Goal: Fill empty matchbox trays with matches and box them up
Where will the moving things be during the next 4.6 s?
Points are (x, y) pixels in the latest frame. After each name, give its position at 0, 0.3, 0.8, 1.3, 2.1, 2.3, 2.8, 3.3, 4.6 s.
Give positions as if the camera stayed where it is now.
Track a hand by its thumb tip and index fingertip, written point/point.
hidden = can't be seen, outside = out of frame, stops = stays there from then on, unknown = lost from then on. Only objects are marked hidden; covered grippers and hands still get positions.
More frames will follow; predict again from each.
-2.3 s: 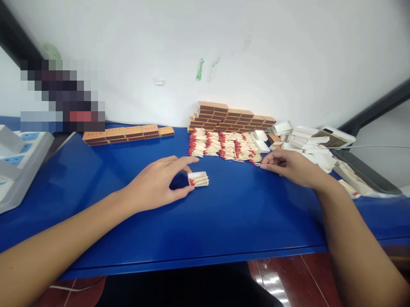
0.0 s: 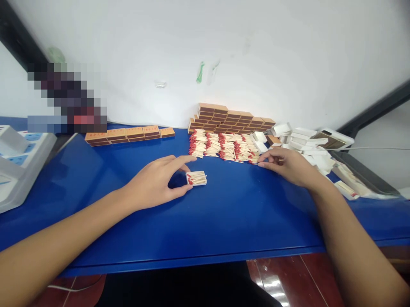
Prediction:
red-tipped match: hidden hidden hidden (254, 163) (231, 168) (202, 175) (200, 179) (199, 179) hidden
right hand: (258, 163)/(259, 165) (257, 163)/(257, 165) (255, 163)/(256, 165) (256, 164)/(256, 165) (232, 167)/(236, 171) (207, 174)/(211, 177) (208, 178)/(212, 177) (203, 180)/(205, 183) (250, 165)/(255, 167)

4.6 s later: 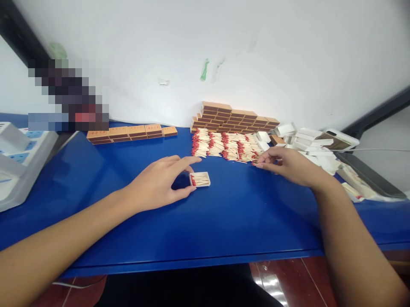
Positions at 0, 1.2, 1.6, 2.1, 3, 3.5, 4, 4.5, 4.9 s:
red-tipped match: (255, 164) (249, 166) (203, 178) hidden hidden hidden hidden hidden hidden
red-tipped match: hidden hidden hidden (251, 165) (240, 162) (232, 164) (203, 181) hidden hidden
right hand: (254, 165)/(258, 167) (248, 167)/(253, 171) (206, 178)/(208, 180) (254, 160)/(257, 162) (242, 165)/(246, 165) (234, 164)/(236, 168) (205, 183)/(207, 184) (257, 159)/(260, 162) (257, 162)/(258, 163)

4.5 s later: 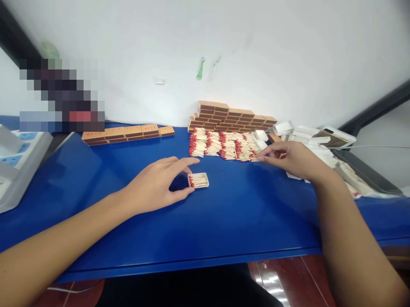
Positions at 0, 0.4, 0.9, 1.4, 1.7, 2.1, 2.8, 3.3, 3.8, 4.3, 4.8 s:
red-tipped match: hidden hidden hidden hidden hidden (256, 162) (231, 158) (202, 179) hidden hidden hidden
right hand: (255, 158)/(258, 161) (254, 161)/(256, 162) (253, 163)/(258, 166) (254, 161)/(256, 162) (255, 161)/(256, 162) (255, 163)/(265, 167) (231, 158)/(237, 162) (207, 177)/(210, 179) (250, 165)/(253, 166) (244, 163)/(248, 165) (243, 163)/(248, 167)

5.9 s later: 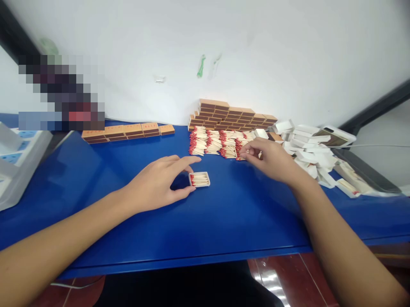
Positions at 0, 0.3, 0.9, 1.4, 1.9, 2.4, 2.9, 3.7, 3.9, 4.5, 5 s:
red-tipped match: hidden hidden (241, 160) (207, 172) (202, 179) hidden hidden hidden hidden hidden hidden
red-tipped match: hidden hidden hidden hidden hidden hidden (238, 160) (201, 180) (200, 180) hidden hidden
right hand: (242, 155)/(241, 158) (243, 159)/(246, 161) (241, 158)/(245, 162) (209, 170)/(211, 173) (207, 175)/(208, 177) (243, 159)/(245, 161) (241, 159)/(242, 163) (205, 180)/(204, 182) (204, 182)/(203, 183) (227, 162)/(229, 165) (233, 158)/(235, 163)

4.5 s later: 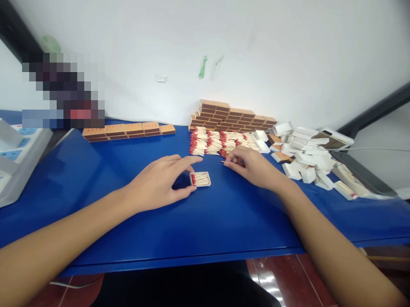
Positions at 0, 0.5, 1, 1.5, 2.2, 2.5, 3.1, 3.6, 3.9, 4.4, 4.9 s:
red-tipped match: hidden hidden hidden hidden hidden (225, 162) (202, 177) hidden hidden hidden hidden
right hand: (227, 162)/(229, 165) (233, 159)/(235, 163) (231, 158)/(233, 161) (229, 158)/(233, 161) (231, 158)/(233, 160) (227, 160)/(230, 163) (205, 176)/(206, 177) (240, 156)/(245, 161) (246, 164)/(255, 167) (247, 163)/(251, 162) (245, 162)/(252, 167)

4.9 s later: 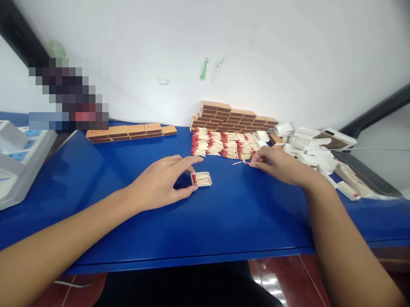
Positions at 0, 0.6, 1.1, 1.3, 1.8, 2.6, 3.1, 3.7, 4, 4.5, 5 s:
red-tipped match: (249, 164) (250, 165) (216, 169) (205, 177) (204, 179) (204, 178) hidden hidden hidden hidden hidden
left hand: (196, 186)/(203, 162) (195, 186)/(203, 163) (197, 187)/(205, 163) (198, 188)/(207, 164) (198, 189)/(207, 164) (197, 188)/(203, 175) (198, 187)/(201, 182) (197, 187)/(203, 170) stops
right hand: (247, 163)/(254, 167) (248, 165)/(256, 169) (221, 168)/(223, 171) (206, 177)/(207, 180) (210, 176)/(205, 179) (210, 175)/(202, 178) (236, 155)/(233, 158) (239, 162)/(242, 165) (267, 157)/(273, 162) (264, 170)/(270, 171) (261, 170)/(270, 172)

